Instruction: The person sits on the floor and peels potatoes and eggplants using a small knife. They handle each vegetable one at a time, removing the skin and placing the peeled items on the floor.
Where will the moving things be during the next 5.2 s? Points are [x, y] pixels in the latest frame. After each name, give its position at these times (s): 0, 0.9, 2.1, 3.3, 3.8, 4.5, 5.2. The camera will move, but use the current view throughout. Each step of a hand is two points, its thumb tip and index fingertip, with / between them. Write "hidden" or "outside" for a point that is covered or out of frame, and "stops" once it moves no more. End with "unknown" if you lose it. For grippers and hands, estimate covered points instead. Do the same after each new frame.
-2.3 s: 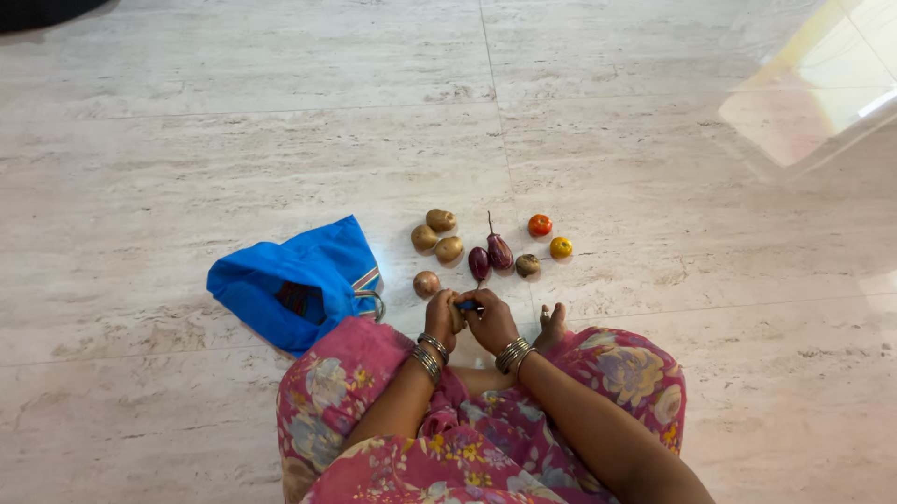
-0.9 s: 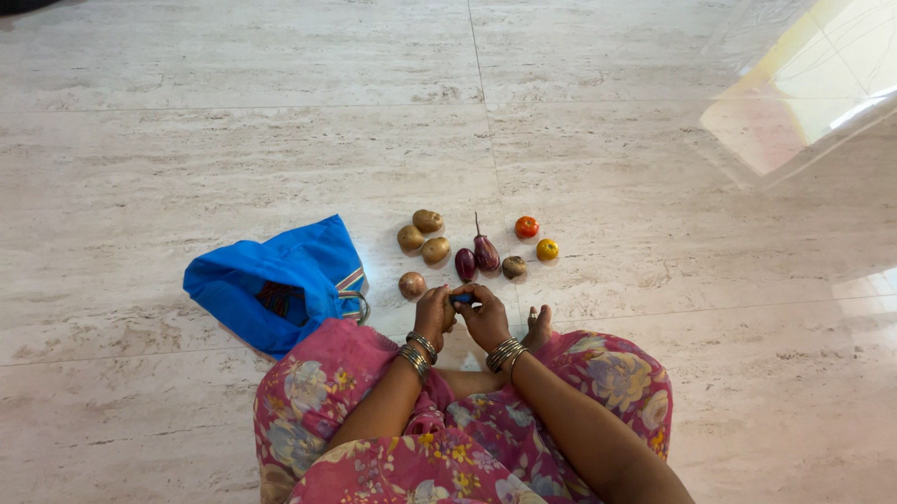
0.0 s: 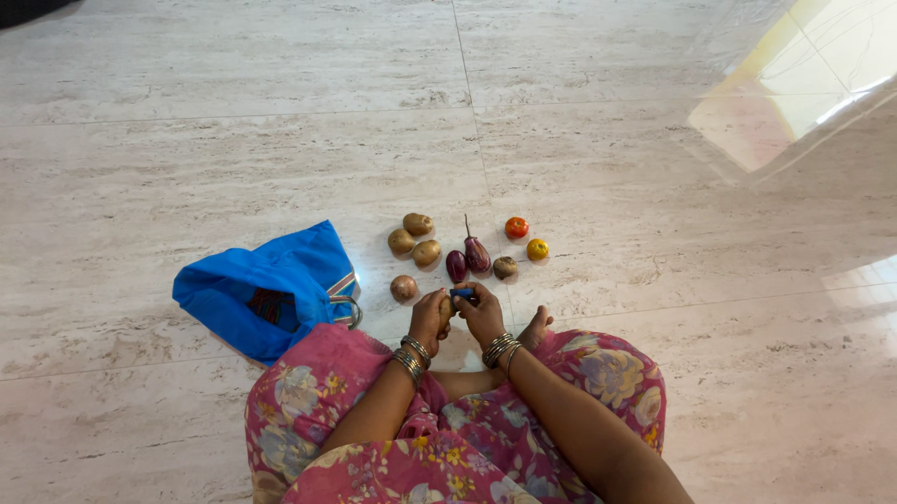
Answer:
brown potato: [444, 308] [441, 308] [424, 304] [436, 309] [427, 308] [443, 312] [443, 308]
small blue-handled peeling knife: [461, 293] [459, 297] [436, 327] [448, 312] [442, 324] [459, 299] [453, 309]
left hand: [441, 289]/[449, 297] [438, 290]/[444, 296] [413, 282]/[417, 280] [431, 293]/[437, 303] [415, 291]/[424, 294] [433, 289]/[445, 297] [436, 290]/[443, 297]
right hand: [455, 298]/[456, 289] [450, 303]/[454, 293] [437, 332]/[430, 319] [446, 320]/[443, 307] [436, 331]/[436, 320] [450, 306]/[451, 296] [450, 316]/[450, 302]

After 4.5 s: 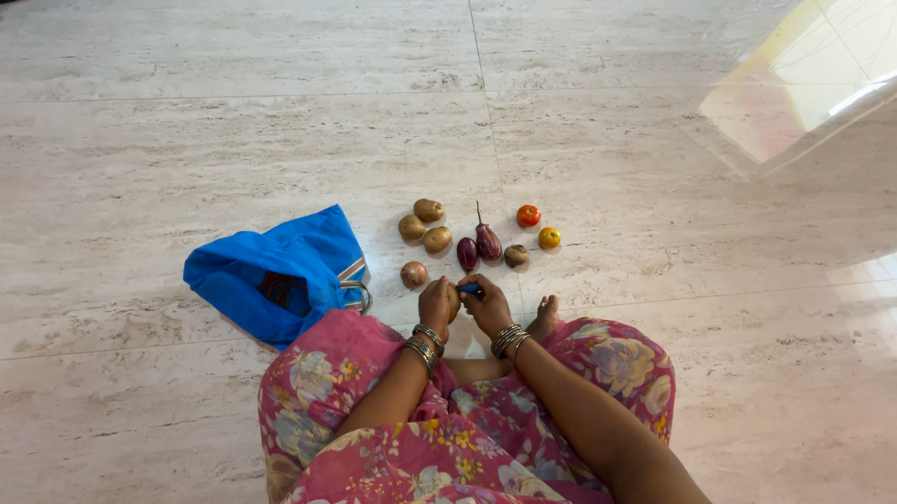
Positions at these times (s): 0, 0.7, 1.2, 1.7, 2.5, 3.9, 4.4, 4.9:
brown potato: [453, 301] [453, 297] [437, 292] [454, 300] [450, 297] [437, 292] [445, 295] [431, 294]
small blue-handled peeling knife: [469, 288] [464, 298] [449, 320] [471, 291] [466, 297] [452, 312] [460, 297] [448, 316]
left hand: [443, 277]/[454, 286] [445, 279]/[452, 285] [430, 274]/[435, 278] [452, 280]/[460, 290] [446, 280]/[454, 288] [427, 276]/[434, 281] [437, 277]/[453, 289] [418, 274]/[426, 278]
right hand: [461, 295]/[461, 285] [462, 305]/[461, 291] [455, 322]/[443, 311] [467, 298]/[466, 284] [462, 301]/[460, 289] [452, 317]/[449, 306] [458, 304]/[457, 291] [452, 320]/[441, 310]

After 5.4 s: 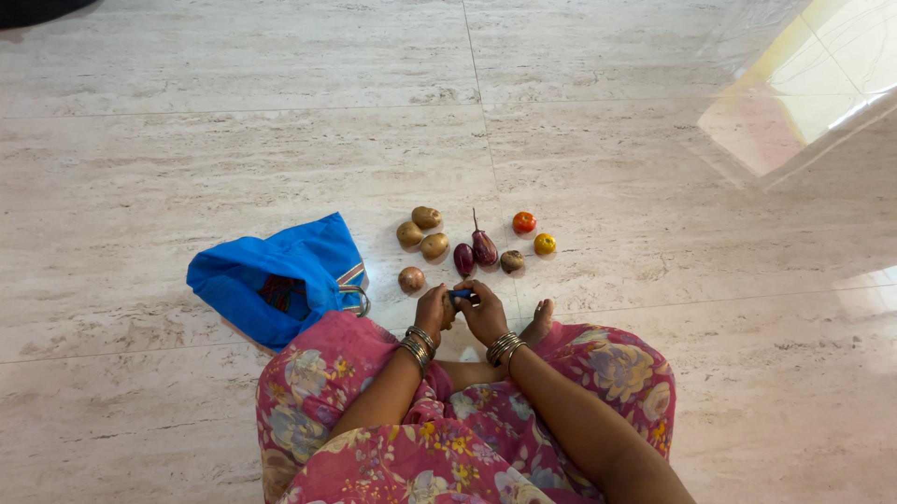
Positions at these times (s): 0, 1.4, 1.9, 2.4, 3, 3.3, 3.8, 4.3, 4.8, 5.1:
brown potato: [448, 301] [436, 298] [444, 297] [436, 301] [449, 303] [447, 305] [428, 299] [447, 306] [429, 298] [435, 297]
small blue-handled peeling knife: [460, 294] [449, 311] [454, 301] [453, 305] [459, 296] [466, 295] [439, 320] [462, 292] [444, 320] [446, 312]
left hand: [443, 283]/[452, 292] [429, 280]/[435, 287] [437, 282]/[444, 291] [430, 280]/[436, 286] [446, 285]/[452, 292] [442, 284]/[448, 288] [418, 278]/[424, 279] [445, 286]/[451, 291] [418, 280]/[423, 283] [428, 280]/[433, 284]
right hand: [458, 301]/[457, 288] [447, 317]/[446, 305] [449, 307]/[456, 291] [449, 312]/[451, 301] [454, 304]/[457, 293] [459, 301]/[459, 296] [441, 326]/[433, 311] [461, 298]/[458, 288] [444, 323]/[434, 313] [447, 315]/[440, 307]

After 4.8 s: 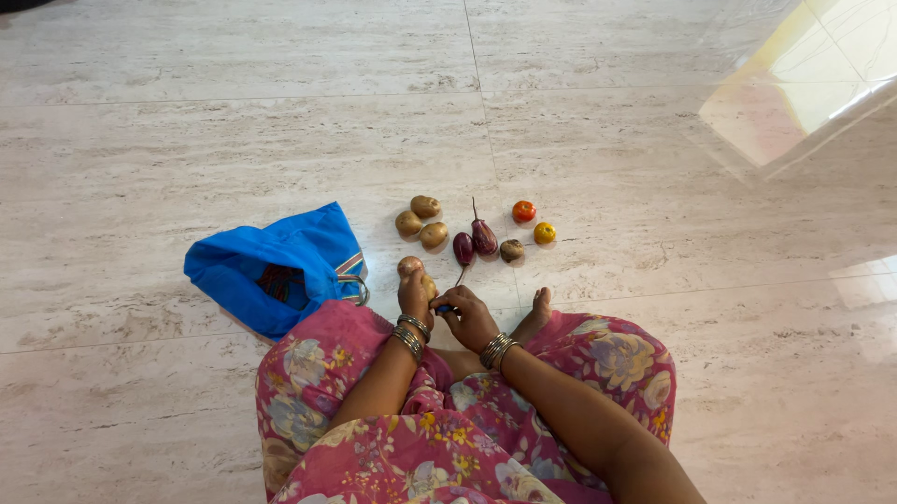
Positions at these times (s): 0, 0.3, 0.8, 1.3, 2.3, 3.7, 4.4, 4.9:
brown potato: [429, 288] [435, 287] [443, 294] [436, 291] [441, 291] [440, 292] [447, 294] [440, 292]
small blue-handled peeling knife: [444, 309] [446, 302] [457, 290] [451, 296] [449, 301] [454, 301] [456, 299] [451, 306]
left hand: [418, 270]/[423, 273] [428, 270]/[433, 274] [441, 273]/[444, 286] [431, 273]/[436, 285] [433, 275]/[439, 282] [436, 275]/[441, 284] [445, 277]/[452, 292] [433, 276]/[442, 285]
right hand: [444, 312]/[435, 303] [447, 305]/[440, 296] [454, 297]/[452, 287] [446, 302]/[443, 291] [448, 308]/[446, 296] [453, 307]/[451, 295] stops

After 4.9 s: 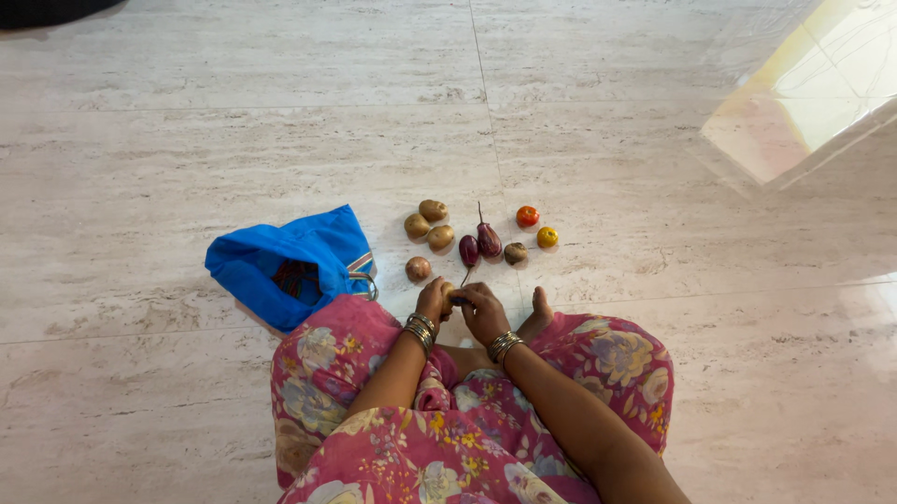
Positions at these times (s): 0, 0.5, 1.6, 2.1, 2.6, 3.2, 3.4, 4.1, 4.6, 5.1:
right hand: [465, 300]/[455, 292] [457, 315]/[454, 305] [463, 300]/[459, 290] [452, 313]/[445, 305] [460, 302]/[459, 293] [448, 320]/[444, 309] [451, 310]/[446, 302] [454, 307]/[448, 292] [460, 299]/[457, 287] [453, 306]/[450, 294]

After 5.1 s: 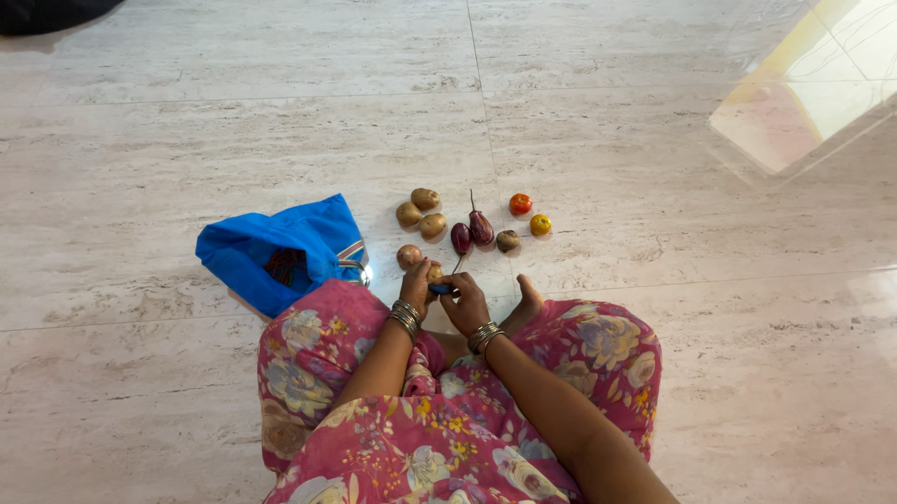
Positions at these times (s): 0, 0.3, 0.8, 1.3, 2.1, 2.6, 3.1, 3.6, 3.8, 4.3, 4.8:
brown potato: [433, 274] [427, 277] [439, 281] [425, 280] [425, 275] [447, 284] [428, 276] [443, 280] [436, 276] [447, 278] [430, 201]
small blue-handled peeling knife: [440, 288] [432, 299] [450, 279] [436, 293] [437, 292] [465, 275] [437, 296] [451, 282] [440, 296] [468, 264] [473, 261]
left hand: [425, 259]/[437, 266] [418, 257]/[427, 261] [438, 266]/[444, 273] [416, 257]/[424, 261] [408, 249]/[408, 247] [443, 259]/[455, 276] [414, 255]/[426, 256] [441, 268]/[448, 272] [432, 262]/[437, 262] [445, 263]/[455, 266] [437, 218]/[439, 198]
right hand: [443, 293]/[440, 281] [436, 302]/[429, 291] [451, 284]/[450, 273] [438, 296]/[433, 287] [438, 296]/[433, 286] [462, 278]/[460, 269] [438, 300]/[433, 290] [453, 286]/[450, 275] [441, 299]/[434, 287] [463, 268]/[463, 260] [468, 266]/[468, 256]

